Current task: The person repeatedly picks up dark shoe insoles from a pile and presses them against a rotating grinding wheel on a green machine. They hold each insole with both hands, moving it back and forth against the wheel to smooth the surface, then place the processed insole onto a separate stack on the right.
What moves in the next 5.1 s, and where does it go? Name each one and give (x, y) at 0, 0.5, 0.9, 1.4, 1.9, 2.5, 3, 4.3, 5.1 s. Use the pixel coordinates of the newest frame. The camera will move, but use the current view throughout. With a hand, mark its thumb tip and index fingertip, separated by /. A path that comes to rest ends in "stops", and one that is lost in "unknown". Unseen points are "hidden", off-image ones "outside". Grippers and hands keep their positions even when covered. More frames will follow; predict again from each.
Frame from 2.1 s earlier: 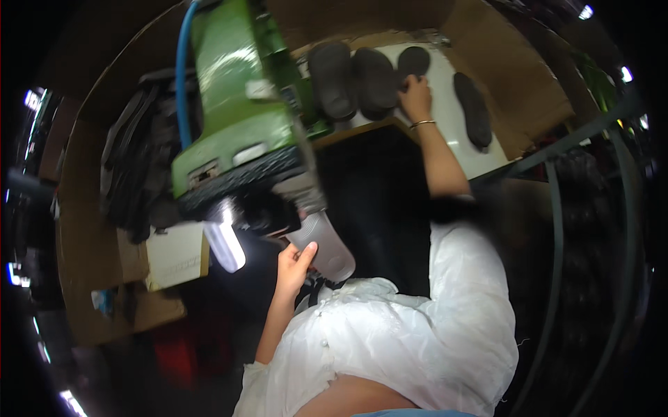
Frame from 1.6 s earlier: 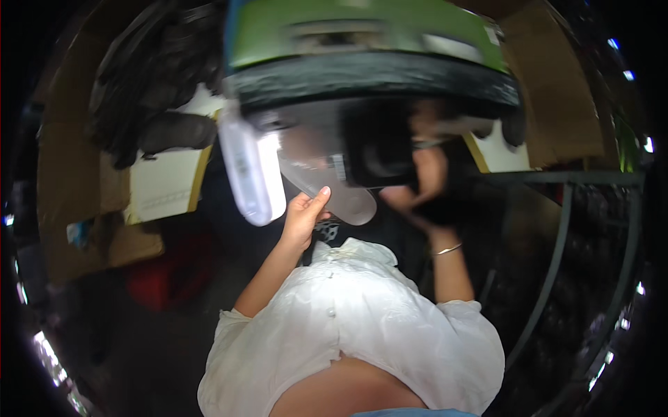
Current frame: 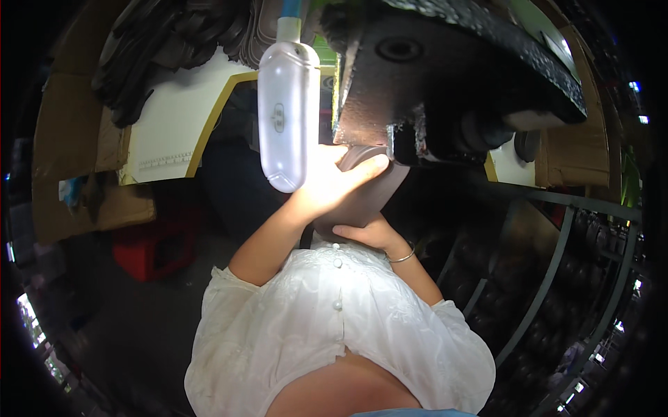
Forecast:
dark brown insole: (367, 190) (406, 180) (337, 186) (355, 191) (379, 190) (350, 177) (352, 197) hidden hidden
dark brown insole: hidden hidden hidden hidden hidden hidden hidden outside (191, 191)
left hand: (380, 169)/(374, 148) (339, 170)/(345, 161) (251, 163)/(259, 152) (345, 218)/(348, 199) (347, 174)/(346, 164) (272, 186)/(270, 170) (352, 233)/(354, 218) (289, 4)/(269, 17) (176, 209)/(156, 198)
right hand: (339, 228)/(335, 206) (471, 178)/(474, 157) (399, 169)/(408, 148) (351, 162)/(357, 141) (406, 229)/(402, 209) (400, 164)/(401, 144) (343, 163)/(351, 136) (455, 129)/(459, 117) (370, 174)/(374, 151)

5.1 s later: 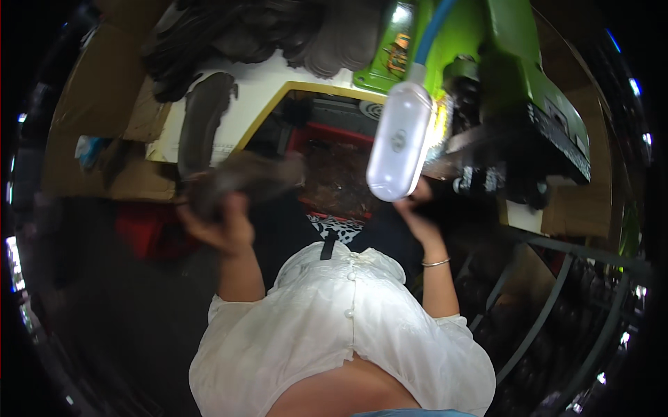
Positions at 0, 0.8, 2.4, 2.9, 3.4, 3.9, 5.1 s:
dark brown insole: (245, 180) (421, 214) (417, 211) (371, 197) (400, 223) (546, 171) hidden
dark brown insole: (204, 120) (204, 120) (204, 120) (204, 120) (204, 120) (210, 113) (401, 220)
left hand: (228, 194)/(205, 178) (381, 195)/(385, 186) (377, 201)/(377, 183) (299, 195)/(303, 184) (383, 260)/(385, 248) (231, 151)/(212, 136) (407, 197)/(410, 187)
right hand: (398, 201)/(404, 180) (455, 241)/(458, 226) (470, 231)/(472, 211) (415, 193)/(422, 176) (389, 195)/(397, 174) (554, 205)/(555, 202) (367, 256)/(368, 234)

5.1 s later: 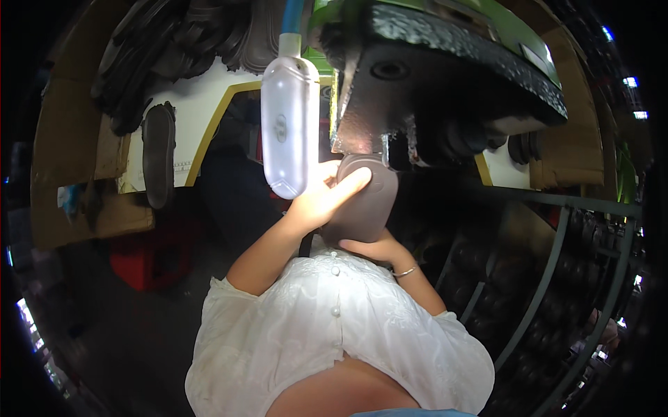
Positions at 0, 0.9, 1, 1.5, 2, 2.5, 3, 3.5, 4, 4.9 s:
dark brown insole: (363, 203) (336, 188) (334, 195) (363, 200) (372, 186) (407, 181) (382, 183) (302, 188) (370, 212) (501, 103)
dark brown insole: (159, 153) (159, 153) (159, 153) (159, 153) (159, 153) (159, 153) (159, 153) (159, 153) (159, 153) (179, 142)
left hand: (365, 178)/(369, 166) (274, 211)/(282, 198) (297, 223)/(305, 203) (358, 172)/(358, 162) (308, 184)/(308, 172) (346, 191)/(344, 175) (317, 180)/(319, 175) (244, 185)/(251, 182) (363, 256)/(361, 244) (182, 181)/(163, 177)
right hand: (344, 244)/(343, 221) (371, 176)/(375, 143) (359, 176)/(363, 145) (374, 230)/(365, 205) (458, 156)/(447, 136) (493, 188)/(483, 161) (489, 163)/(479, 128) (380, 174)/(374, 144) (350, 181)/(348, 170) (450, 144)/(450, 133)

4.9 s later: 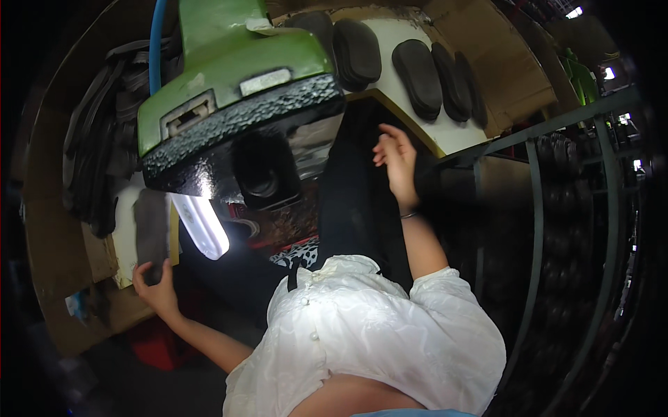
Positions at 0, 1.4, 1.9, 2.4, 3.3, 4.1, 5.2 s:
dark brown insole: (151, 231) (317, 205) (273, 227) (308, 224) (265, 231) (373, 17) hidden
left hand: (168, 262)/(151, 264) (279, 225)/(280, 216) (253, 259)/(250, 247) (306, 202)/(306, 194) (236, 256)/(236, 243) (302, 237)/(295, 225) (318, 225)/(306, 207)
right hand: (384, 137)/(381, 127) (396, 148)/(392, 138) (295, 201)/(296, 177) (328, 237)/(311, 198) (298, 205)/(297, 184) (414, 72)/(420, 55) (310, 257)/(303, 238)

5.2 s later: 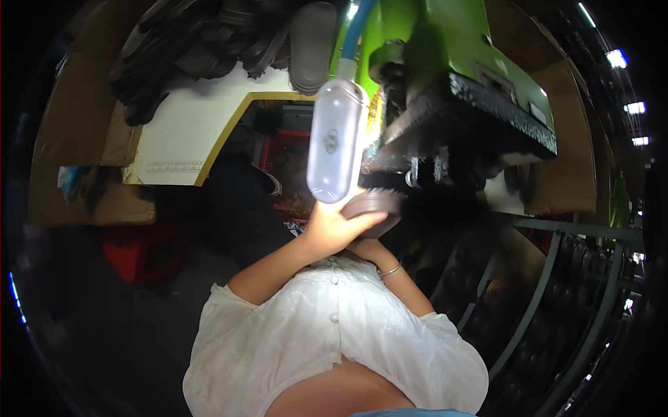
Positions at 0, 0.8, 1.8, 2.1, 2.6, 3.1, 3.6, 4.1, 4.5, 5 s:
dark brown insole: (371, 212) (383, 199) (379, 212) (383, 206) (336, 200) (373, 223) (494, 68) hidden hidden hidden
dark brown insole: (311, 45) (311, 45) (311, 45) (311, 45) (311, 45) (311, 45) (318, 41) (300, 72) (399, 227) (429, 240)
left hand: (379, 217)/(374, 195) (325, 189)/(329, 177) (372, 189)/(372, 183) (343, 197)/(342, 179) (268, 203)/(269, 187) (370, 272)/(376, 253) (307, 129)/(308, 121) (273, 117)/(265, 111) (348, 189)/(346, 179) (334, 180)/(339, 168)
right hand: (335, 241)/(336, 220) (452, 193)/(461, 175) (373, 241)/(372, 212) (438, 221)/(437, 205) (374, 191)/(381, 168) (357, 191)/(361, 170) (495, 115)/(499, 106) (417, 177)/(417, 166) (321, 239)/(320, 222) (369, 258)/(370, 243)

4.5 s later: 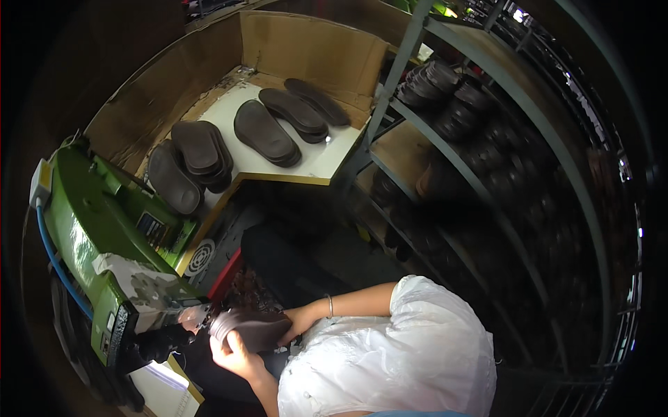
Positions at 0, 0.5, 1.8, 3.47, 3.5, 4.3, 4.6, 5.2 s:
dark brown insole: (252, 328) (269, 315) (275, 329) (198, 360) (208, 350) hidden hidden hidden
dark brown insole: hidden hidden hidden hidden hidden (116, 300) (178, 372) (272, 311)
left hand: (228, 330)/(224, 322) (220, 333)/(218, 318) (215, 319)/(209, 312) (305, 326)/(293, 317) (302, 324)/(287, 314) (132, 316)/(121, 314) (188, 372)/(173, 375) (245, 300)/(249, 299)
right hand: (283, 345)/(273, 335) (315, 316)/(307, 305) (226, 320)/(206, 299) (234, 306)/(213, 284) (238, 297)/(215, 274) (263, 188)/(264, 168) (267, 296)/(246, 269) (293, 343)/(279, 331)

